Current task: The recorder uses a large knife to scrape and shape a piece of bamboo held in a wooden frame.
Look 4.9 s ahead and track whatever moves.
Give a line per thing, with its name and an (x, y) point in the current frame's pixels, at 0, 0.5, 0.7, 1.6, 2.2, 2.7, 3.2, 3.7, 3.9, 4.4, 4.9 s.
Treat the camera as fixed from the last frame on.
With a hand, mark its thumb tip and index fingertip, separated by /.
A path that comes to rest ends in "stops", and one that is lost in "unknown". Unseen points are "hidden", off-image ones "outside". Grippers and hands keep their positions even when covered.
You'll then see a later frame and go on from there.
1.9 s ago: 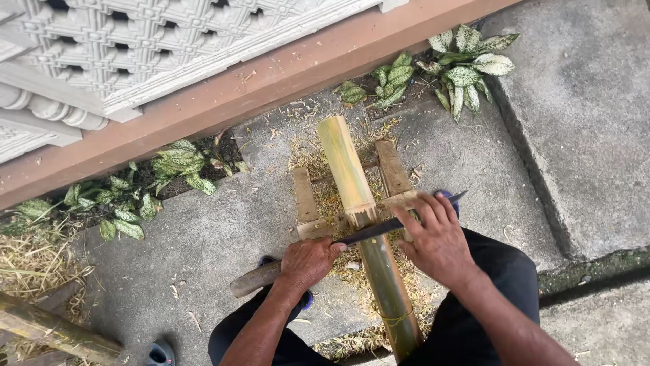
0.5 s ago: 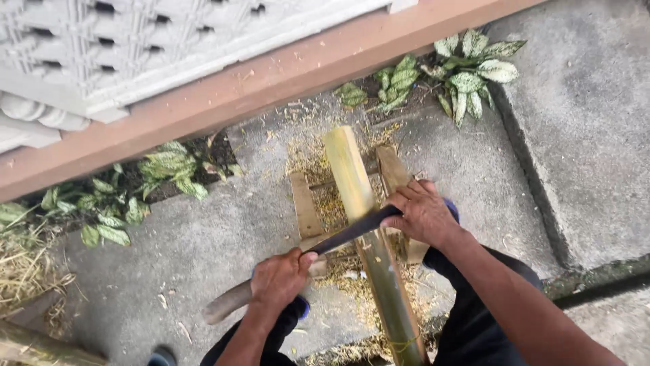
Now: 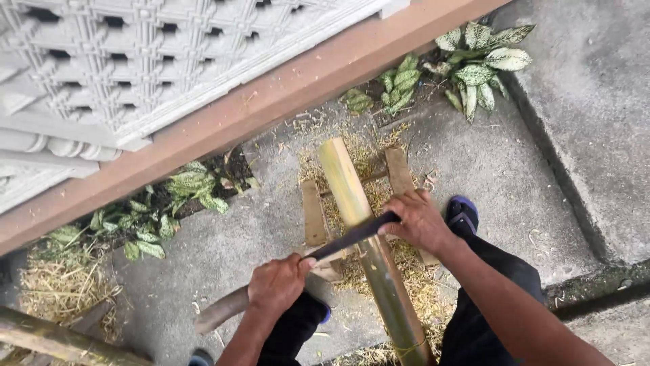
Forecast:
large knife with wooden handle: (327, 250) (326, 255) (329, 245) (330, 252) (328, 247) (303, 265) (291, 278) (307, 288) (308, 292) (292, 270) (318, 262)
thick bamboo pole: (376, 254) (376, 254) (376, 254) (376, 254) (376, 254) (376, 254) (386, 261) (378, 246) (382, 250) (388, 261) (376, 264)
left hand: (309, 257)/(296, 267) (316, 261)/(301, 268) (311, 259)/(298, 265) (311, 256)/(301, 263) (315, 256)/(307, 268) (311, 293)/(313, 310) (306, 298)/(310, 309) (324, 303)/(327, 311) (325, 305)/(328, 312) (311, 285)/(312, 289) (323, 279)/(327, 292)
right hand: (380, 223)/(384, 209) (380, 226)/(390, 220) (382, 219)/(389, 215) (380, 231)/(383, 214) (384, 228)/(382, 206) (379, 220)/(393, 187) (362, 215)/(363, 195) (345, 209)/(372, 168) (350, 215)/(366, 178) (351, 233)/(387, 188) (417, 247)/(417, 225)

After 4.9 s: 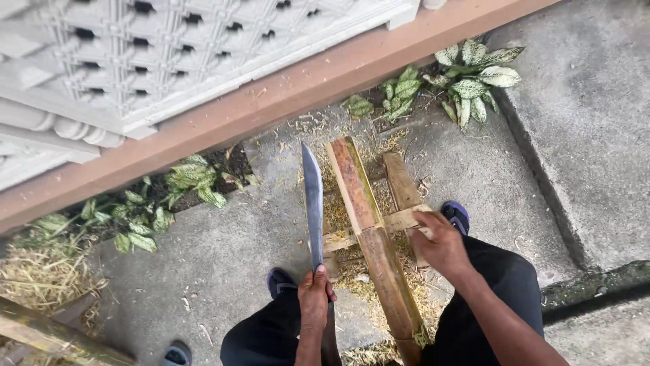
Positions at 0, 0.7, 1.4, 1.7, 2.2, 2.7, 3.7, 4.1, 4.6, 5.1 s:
large knife with wooden handle: (317, 249) (333, 227) (336, 240) (332, 236) (337, 245) (345, 259) (347, 224) (341, 233) (352, 253) (349, 257)
left hand: (321, 266)/(325, 279) (327, 239)/(330, 253) (325, 245)/(312, 246) (322, 244)/(312, 250) (332, 257)/(332, 260) (341, 271)/(336, 281) (344, 237)/(344, 253) (337, 249)/(337, 264) (349, 269)/(349, 282) (346, 270)/(347, 282)
right hand: (413, 232)/(413, 212) (526, 254)/(533, 240) (523, 247)/(533, 236) (523, 253)/(535, 242) (505, 246)/(516, 235) (495, 235)/(507, 224) (500, 236)/(509, 224) (493, 236)/(499, 226) (403, 351)/(407, 312) (422, 222)/(440, 184)

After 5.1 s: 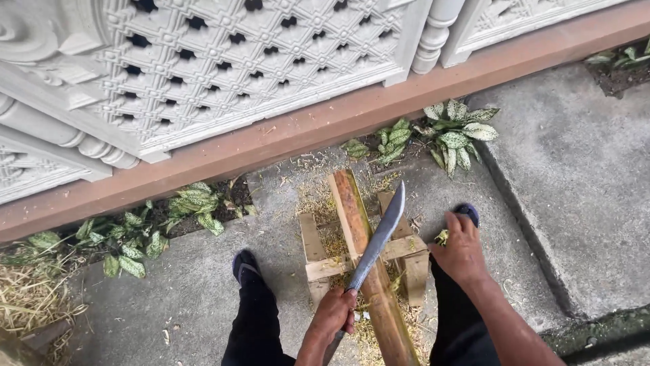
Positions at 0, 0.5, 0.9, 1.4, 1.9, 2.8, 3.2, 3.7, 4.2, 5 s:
large knife with wooden handle: (357, 278) (325, 213) (316, 175) (316, 173) (325, 207) (324, 204) (316, 175) (315, 177) (326, 225) (317, 172)
left hand: (354, 290)/(353, 303) (318, 220)/(310, 234) (313, 176)/(299, 188) (315, 174)/(300, 186) (323, 210)/(307, 223) (319, 212)/(306, 226) (313, 178)/(299, 188) (314, 179)/(302, 192) (321, 230)/(308, 243) (314, 174)/(301, 186)
right hand: (431, 247)/(448, 212) (371, 202)/(379, 181) (367, 163)/(382, 143) (365, 162)/(382, 142) (375, 198)/(392, 179) (371, 193)/(389, 176) (364, 162)/(380, 140) (365, 164)/(381, 143) (375, 215)/(390, 195) (365, 162)/(382, 147)

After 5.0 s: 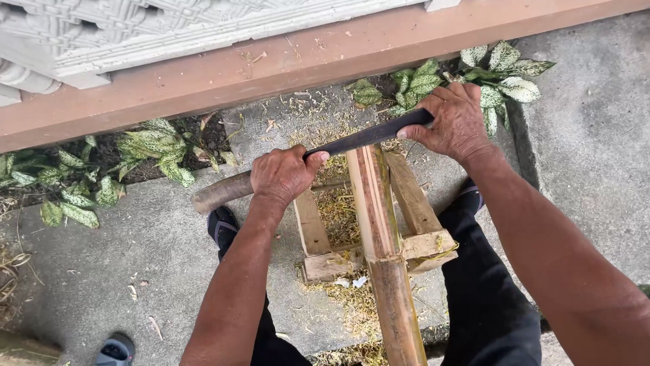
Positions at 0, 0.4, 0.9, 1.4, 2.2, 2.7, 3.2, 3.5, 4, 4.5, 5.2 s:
large knife with wooden handle: (329, 148) (339, 182) (337, 188) (345, 243) (334, 194) (339, 212) (342, 238) (345, 247) (337, 215) (326, 154) (338, 217)
left hand: (327, 153)/(305, 163) (337, 191)/(312, 203) (334, 195)/(309, 211) (339, 251)/(314, 264) (331, 202)/(311, 213) (334, 220)/(314, 230) (334, 250)/(314, 257) (338, 266)/(322, 253) (332, 223)/(313, 234) (325, 159)/(311, 172) (331, 220)/(314, 234)
right hand: (398, 142)/(420, 120) (409, 173)/(436, 156) (409, 176)/(435, 157) (413, 236)/(438, 213) (402, 184)/(430, 166) (407, 209)/(431, 186) (409, 230)/(424, 202) (413, 243)/(431, 219) (406, 204)/(427, 182) (390, 135)/(411, 102) (406, 213)/(431, 197)

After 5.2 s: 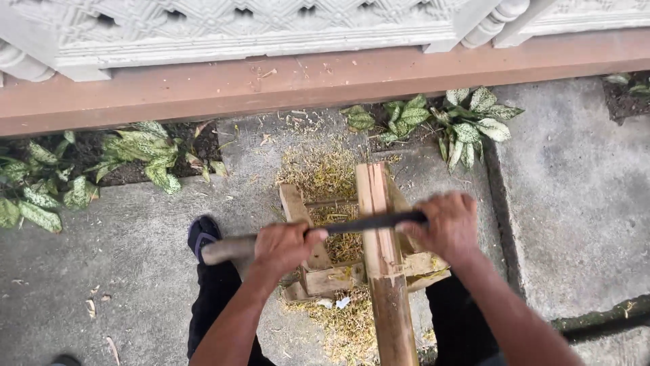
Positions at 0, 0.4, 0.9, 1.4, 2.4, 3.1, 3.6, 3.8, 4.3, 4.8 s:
large knife with wooden handle: (331, 229) (331, 205) (323, 221) (317, 163) (321, 176) (318, 224) (313, 228) (316, 230) (308, 237) (309, 232)
left hand: (325, 231)/(304, 245) (325, 205)/(311, 210) (316, 229)/(294, 240) (315, 172)/(299, 182) (314, 193)/(297, 206) (310, 230)/(293, 235) (309, 234)/(289, 240) (307, 225)/(290, 237) (302, 250)/(281, 254) (300, 235)/(280, 247)
right hand: (398, 228)/(420, 214) (399, 191)/(419, 175) (392, 222)/(416, 204) (381, 148)/(399, 121) (383, 166)/(406, 145) (379, 228)/(407, 212) (378, 232)/(402, 215) (383, 229)/(400, 215) (384, 247)/(403, 233) (379, 229)/(396, 210)

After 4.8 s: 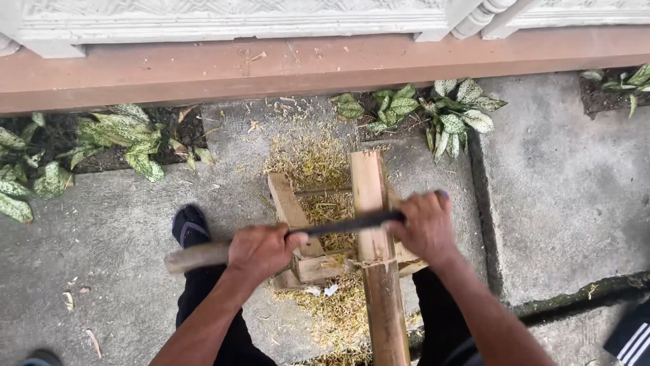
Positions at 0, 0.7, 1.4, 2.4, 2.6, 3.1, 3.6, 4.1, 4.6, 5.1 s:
large knife with wooden handle: (311, 231) (304, 232) (296, 228) (321, 247) (323, 249) (329, 175) (328, 182) (330, 168) (327, 169) (329, 189)
left hand: (303, 234)/(280, 246) (295, 237)/(274, 242) (287, 235)/(267, 238) (314, 254)/(298, 249) (310, 256)/(290, 264) (305, 181)/(289, 187) (319, 180)/(291, 191) (316, 175)/(293, 180) (315, 184)/(292, 194) (315, 190)/(292, 197)
right hand: (381, 228)/(396, 209) (374, 219)/(389, 193) (371, 225)/(378, 213) (423, 231)/(423, 221) (414, 230)/(425, 224) (429, 164)/(425, 154) (431, 161)/(424, 152) (442, 135)/(429, 124) (437, 145)/(426, 135) (440, 155)/(430, 146)

